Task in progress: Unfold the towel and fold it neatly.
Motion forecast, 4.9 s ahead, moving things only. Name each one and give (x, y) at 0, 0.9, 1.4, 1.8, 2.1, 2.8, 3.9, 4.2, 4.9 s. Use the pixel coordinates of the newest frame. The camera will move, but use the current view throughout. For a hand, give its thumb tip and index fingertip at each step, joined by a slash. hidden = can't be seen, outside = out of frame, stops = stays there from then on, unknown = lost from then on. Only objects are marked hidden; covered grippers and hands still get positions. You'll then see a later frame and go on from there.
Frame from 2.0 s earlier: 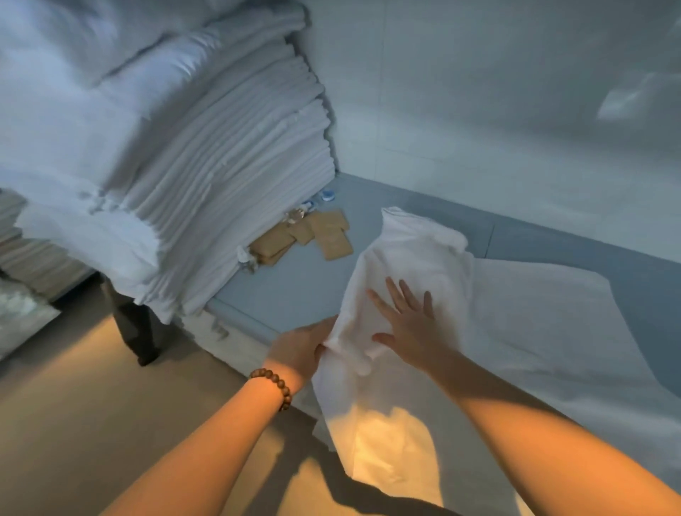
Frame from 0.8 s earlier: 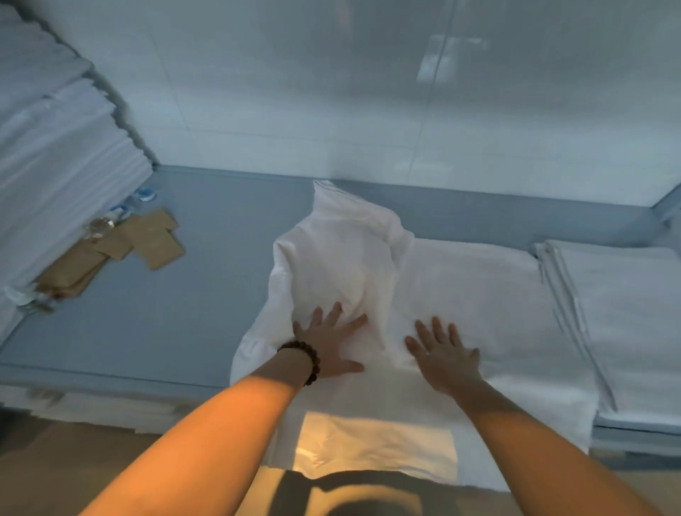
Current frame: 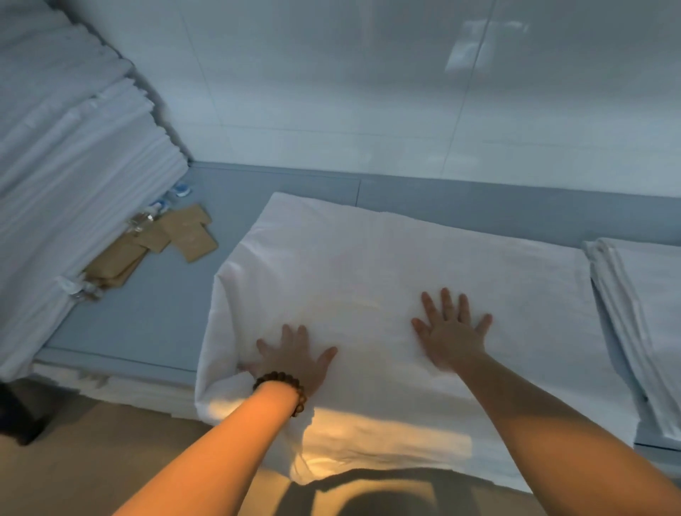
white towel: (410, 340) (387, 317) (383, 323) (374, 311) (375, 307) (381, 320) (391, 319) (388, 325) (376, 328)
left hand: (328, 344)/(299, 325) (336, 291)/(313, 264) (327, 290)/(305, 269) (405, 307)/(393, 273) (408, 304)/(395, 271) (399, 307)/(388, 275) (351, 316)/(330, 278) (288, 347)/(259, 309) (216, 351)/(196, 329)
right hand: (417, 316)/(428, 292) (353, 289)/(349, 266) (396, 305)/(403, 278) (467, 295)/(465, 270) (431, 291)/(428, 269) (430, 250)/(436, 231) (374, 279)/(384, 256) (376, 279)/(383, 256) (282, 324)/(279, 301)

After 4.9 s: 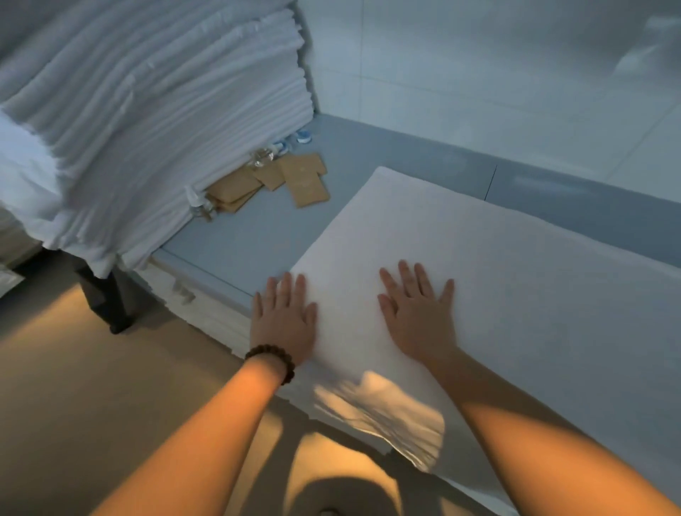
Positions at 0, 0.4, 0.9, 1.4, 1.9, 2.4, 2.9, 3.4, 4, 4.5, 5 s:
white towel: (500, 335) (492, 337) (530, 368) (504, 337) (503, 317) (507, 323) (514, 310) (503, 299) (517, 303) (533, 305) (535, 304)
left hand: (310, 302)/(295, 274) (384, 320)/(367, 284) (486, 361)/(487, 319) (515, 327)/(500, 287) (520, 305)/(506, 269) (540, 322)/(535, 280) (529, 327)/(512, 286) (529, 310)/(515, 271) (538, 349)/(531, 312) (476, 279)/(466, 249) (447, 330)/(417, 288)
right hand: (385, 296)/(386, 270) (406, 304)/(407, 276) (577, 383)/(597, 353) (548, 325)/(556, 298) (563, 351)/(574, 320) (677, 408)/outside (565, 353)/(582, 324) outside (645, 406)/(666, 382) (501, 319)/(511, 291) (493, 320)/(508, 292)

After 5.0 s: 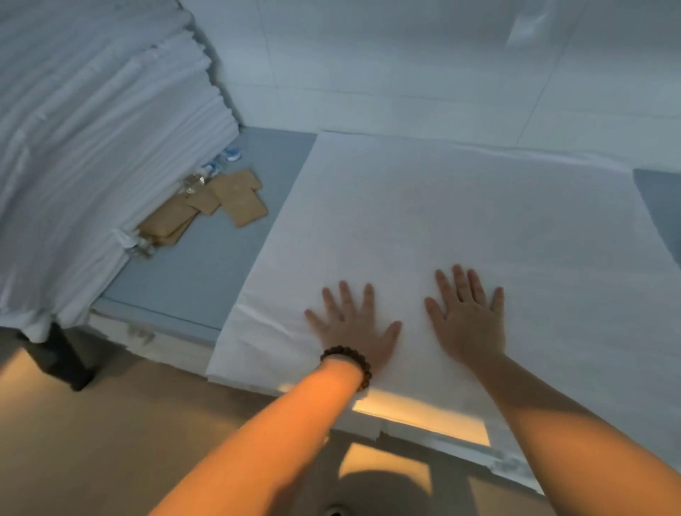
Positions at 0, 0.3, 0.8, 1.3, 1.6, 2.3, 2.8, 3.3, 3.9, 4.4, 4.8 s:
white towel: (463, 277) (466, 274) (463, 271) (454, 271) (457, 269) (430, 266) (437, 268) (439, 271) (438, 293) (458, 346) (469, 383)
left hand: (394, 317)/(362, 283) (317, 334)/(289, 302) (357, 319)/(337, 283) (356, 295)/(340, 263) (298, 293)/(279, 268) (398, 317)/(391, 286) (395, 391)/(378, 325) (319, 360)/(356, 337) (283, 396)/(329, 370) (252, 486)/(277, 454) (150, 413)/(191, 409)
right hand: (432, 299)/(441, 270) (433, 300)/(443, 273) (435, 292)/(444, 265) (396, 304)/(405, 275) (393, 305)/(401, 277) (585, 362)/(604, 332) (552, 387)/(565, 341) (617, 457)/(563, 385) outside/(589, 466) outside outside

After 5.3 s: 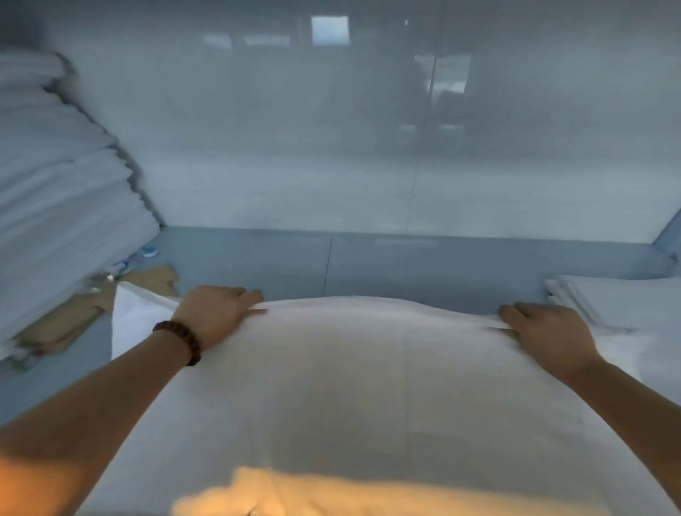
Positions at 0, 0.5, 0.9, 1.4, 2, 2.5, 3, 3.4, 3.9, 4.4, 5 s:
white towel: (367, 399) (371, 398) (365, 379) (370, 361) (364, 341) (368, 350) stops
left hand: (261, 303)/(255, 298) (283, 306)/(275, 307) (311, 313)/(303, 298) (367, 377)/(345, 344) (374, 372)/(353, 340) (455, 373)/(443, 343) (537, 402)/(505, 358) (542, 420)/(529, 380) (541, 421)/(525, 377) (543, 426)/(524, 380) (490, 357)/(471, 328)
right hand: (513, 338)/(520, 322) (459, 314)/(475, 315) (436, 320)/(435, 307) (376, 377)/(377, 348) (463, 369)/(465, 342) (484, 376)/(477, 347) (583, 407)/(589, 399) (578, 414)/(592, 424) (561, 413)/(575, 407) (547, 413)/(537, 384) (513, 353)/(507, 323)

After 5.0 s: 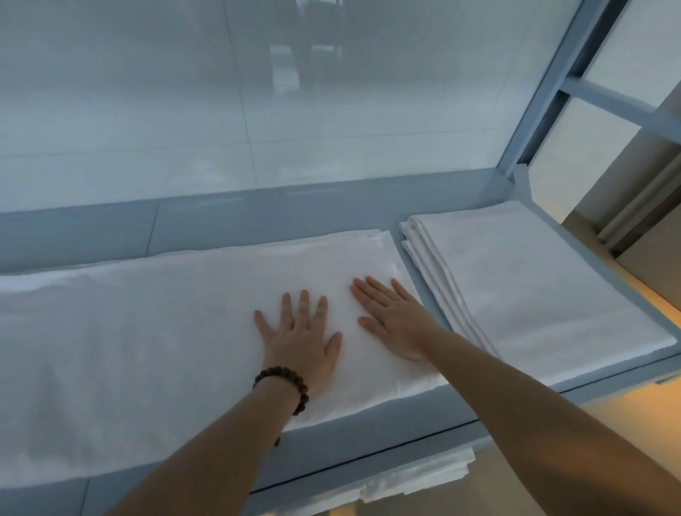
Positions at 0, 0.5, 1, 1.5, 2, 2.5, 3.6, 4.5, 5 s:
left hand: (335, 327)/(319, 294) (338, 331)/(320, 294) (274, 367)/(264, 331) (74, 449)/(62, 399) (96, 435)/(102, 385) outside outside outside outside
right hand: (362, 313)/(356, 281) (348, 255)/(347, 233) (293, 319)/(282, 284) (168, 387)/(186, 339) (144, 379)/(177, 335) (140, 372)/(167, 336) (129, 347)/(138, 310) (123, 353)/(137, 319) (59, 469)/(78, 416)

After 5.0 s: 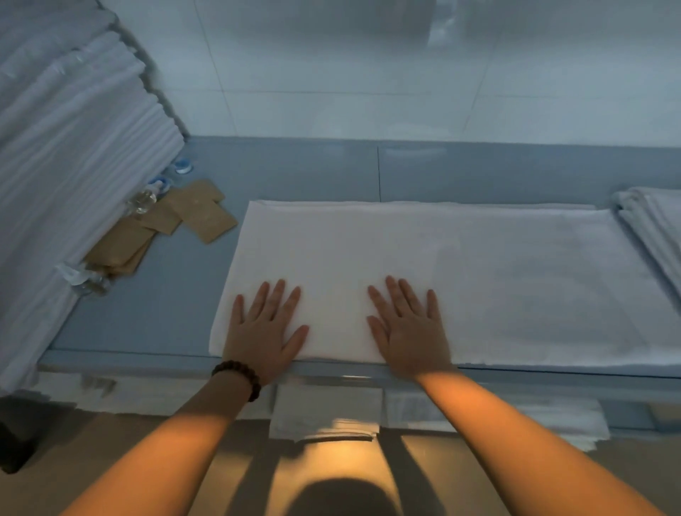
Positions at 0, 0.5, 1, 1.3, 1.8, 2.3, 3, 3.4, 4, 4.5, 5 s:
white towel: (442, 279) (442, 279) (442, 279) (442, 279) (442, 279) (442, 279) (442, 279) (442, 279) (447, 276) (434, 271) (418, 266)
left hand: (303, 323)/(295, 286) (387, 358)/(372, 301) (378, 332)/(382, 297) (297, 332)/(314, 297) (280, 340)/(269, 290) (396, 323)/(398, 290) (465, 353)/(445, 300) (530, 331)/(518, 299) (417, 315)/(413, 280) (371, 312)/(369, 276) (382, 327)/(389, 291)
right hand: (374, 316)/(374, 288) (415, 359)/(410, 311) (401, 350)/(397, 311) (413, 331)/(392, 300) (431, 335)/(422, 297) (468, 334)/(447, 302) (594, 349)/(581, 306) (620, 338)/(617, 302) (515, 322)/(546, 299) (434, 288)/(484, 283) (466, 272)/(492, 244)

